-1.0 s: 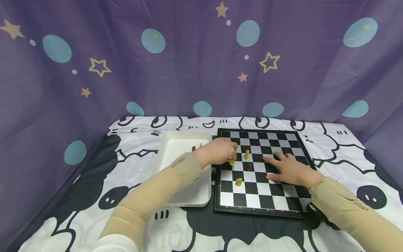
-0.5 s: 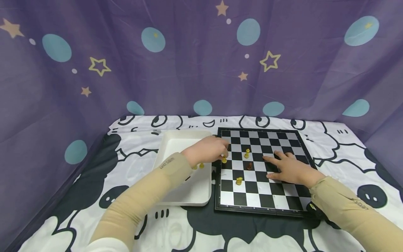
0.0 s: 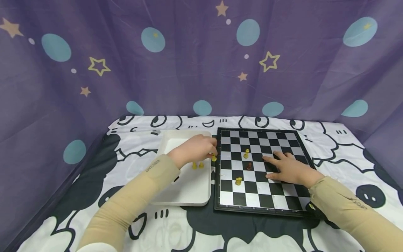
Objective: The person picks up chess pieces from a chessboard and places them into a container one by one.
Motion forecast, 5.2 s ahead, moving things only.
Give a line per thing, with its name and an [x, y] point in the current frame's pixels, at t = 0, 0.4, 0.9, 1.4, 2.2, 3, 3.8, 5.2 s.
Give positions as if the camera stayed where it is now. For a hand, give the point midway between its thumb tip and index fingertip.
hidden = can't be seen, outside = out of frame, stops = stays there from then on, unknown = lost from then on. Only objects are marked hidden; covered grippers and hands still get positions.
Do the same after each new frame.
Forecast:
yellow chess pawn: [213, 157] [204, 155] [190, 150] [187, 147] stops
left hand: [209, 158] [198, 156] [187, 152] [183, 148] [182, 149] [181, 149] [182, 148] [201, 150]

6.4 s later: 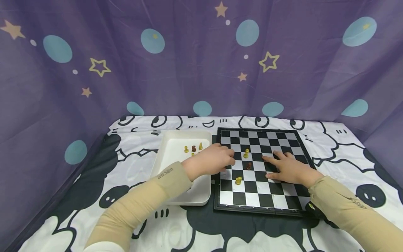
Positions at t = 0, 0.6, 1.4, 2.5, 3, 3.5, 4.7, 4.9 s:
yellow chess knight: [239, 181] [239, 181] [238, 181] [238, 181] [237, 181] [236, 177] [220, 173] [215, 171]
left hand: [223, 170] [231, 177] [233, 182] [233, 183] [234, 182] [232, 179] [215, 176] [210, 174]

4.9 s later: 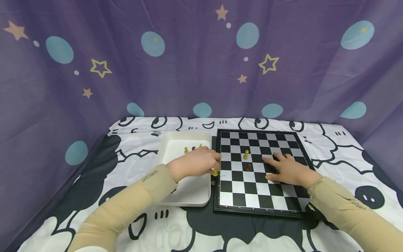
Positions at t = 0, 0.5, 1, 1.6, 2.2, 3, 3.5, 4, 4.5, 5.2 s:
yellow chess knight: [215, 172] [203, 167] [193, 162] [189, 158] [188, 159] stops
left hand: [210, 175] [198, 171] [189, 164] [186, 161] [183, 161] [182, 162] [181, 162] [181, 160] [186, 157] [200, 155]

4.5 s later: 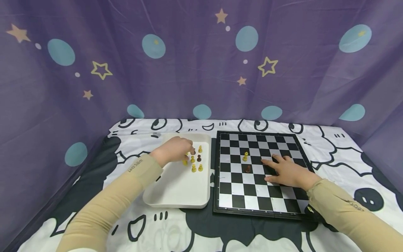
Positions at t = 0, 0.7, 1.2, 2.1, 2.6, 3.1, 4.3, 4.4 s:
left hand: [186, 159] [200, 157] [216, 156] [235, 155] [239, 153] [241, 155] stops

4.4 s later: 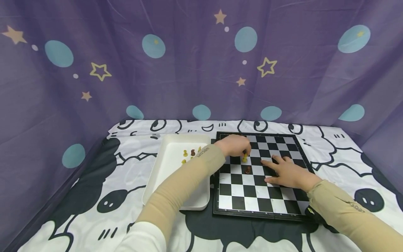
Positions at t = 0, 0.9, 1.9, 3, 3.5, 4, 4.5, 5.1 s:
tall yellow chess piece: [245, 158] [243, 155] [233, 158] [207, 154] [193, 159] [186, 167] [184, 172] [183, 172]
left hand: [241, 158] [239, 155] [230, 156] [203, 154] [189, 160] [181, 169] [179, 173] [178, 174]

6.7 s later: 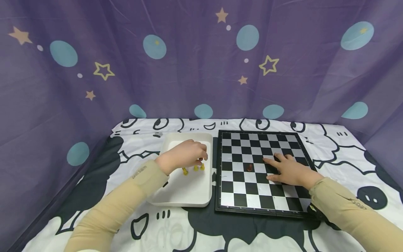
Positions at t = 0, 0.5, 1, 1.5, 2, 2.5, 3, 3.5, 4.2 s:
left hand: [198, 164] [208, 164] [220, 161] [229, 158] [236, 159] [243, 162] [245, 164] [246, 168] [245, 169]

